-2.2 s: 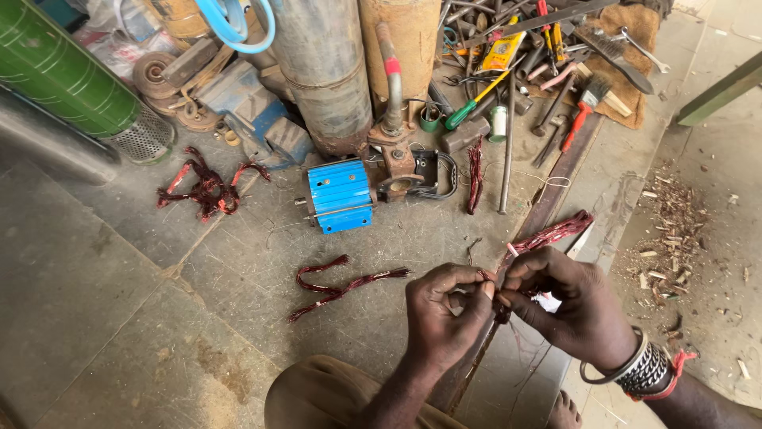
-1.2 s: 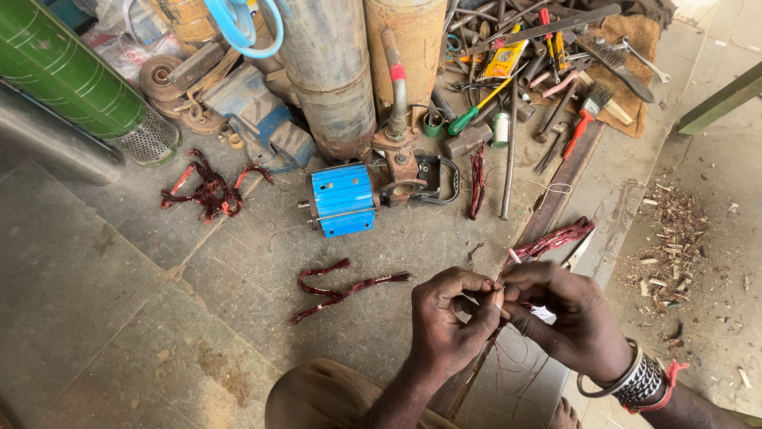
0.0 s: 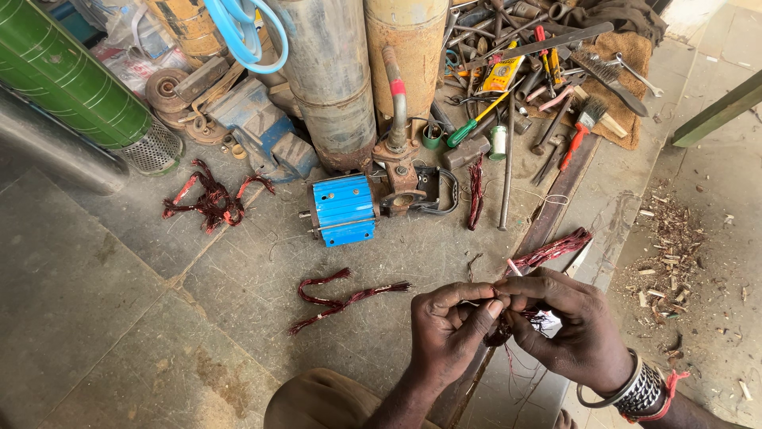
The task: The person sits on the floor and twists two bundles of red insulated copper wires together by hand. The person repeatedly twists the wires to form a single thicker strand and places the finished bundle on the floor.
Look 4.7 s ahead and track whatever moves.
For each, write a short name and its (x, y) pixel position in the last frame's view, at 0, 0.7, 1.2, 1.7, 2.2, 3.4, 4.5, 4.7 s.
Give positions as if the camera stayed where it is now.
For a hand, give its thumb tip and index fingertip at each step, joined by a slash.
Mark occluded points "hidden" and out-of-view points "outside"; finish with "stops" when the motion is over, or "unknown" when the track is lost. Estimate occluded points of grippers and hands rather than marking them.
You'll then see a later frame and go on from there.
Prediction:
dark red copper wire bundle: (500, 330) (509, 343) (504, 333) (501, 339) (500, 338) (495, 348) stops
left hand: (494, 305)/(494, 293) (484, 301)/(488, 296) (481, 296)/(484, 294) (481, 298)/(484, 293) (485, 308)/(488, 305) (483, 318)/(479, 312) (485, 305)/(486, 308) (482, 304)/(483, 306)
right hand: (514, 321)/(502, 284) (509, 321)/(531, 318) (525, 318)/(505, 301) (508, 330)/(519, 318) (508, 334)/(510, 308) (500, 343)/(503, 318) (514, 325)/(515, 321) (515, 325)/(516, 319)

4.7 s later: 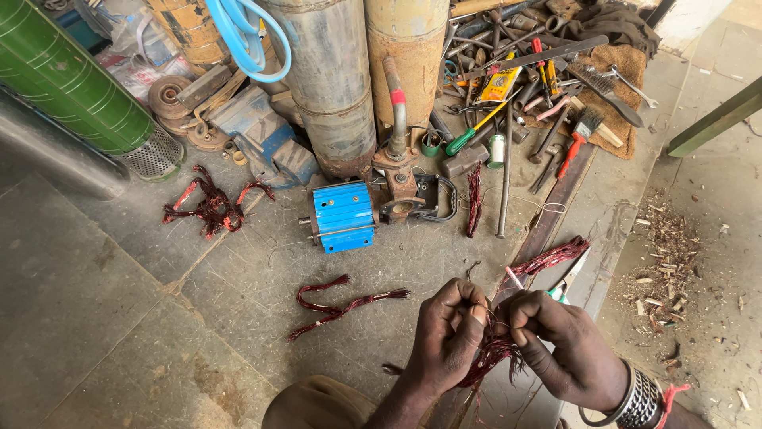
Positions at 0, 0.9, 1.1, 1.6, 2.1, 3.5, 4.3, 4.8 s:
dark red copper wire bundle: (495, 349) (505, 355) (508, 354) (508, 348) (509, 347) (503, 349) (508, 354) (507, 359)
left hand: (482, 311)/(483, 312) (496, 317)/(493, 317) (498, 320)/(492, 315) (494, 312)/(491, 310) (497, 312)/(494, 310) (485, 304)/(489, 303) (488, 307)/(493, 309) (490, 313)/(494, 316)
right hand: (516, 332)/(517, 326) (518, 325)/(511, 311) (514, 327)/(511, 323) (525, 324)/(521, 318) (522, 319)/(518, 322) (510, 338)/(512, 320) (513, 342)/(487, 292) (512, 349)/(490, 310)

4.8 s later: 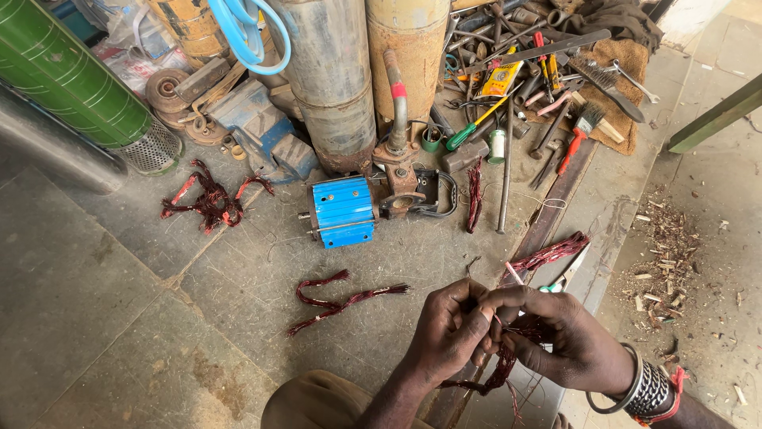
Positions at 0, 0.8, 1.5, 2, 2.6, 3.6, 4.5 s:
dark red copper wire bundle: (507, 354) (505, 354) (506, 352) (510, 355) (512, 308) (584, 339) (531, 303)
left hand: (490, 308)/(494, 311) (491, 305)/(494, 310) (484, 300)/(495, 306) (489, 304)/(500, 311) (493, 304)/(491, 286) (575, 391)/(531, 398) (436, 268)/(438, 263)
right hand: (512, 344)/(490, 305) (510, 344)/(496, 300) (514, 339)/(503, 295) (518, 342)/(502, 305) (527, 286)/(520, 256) (608, 235)/(616, 280) (589, 250)/(568, 263)

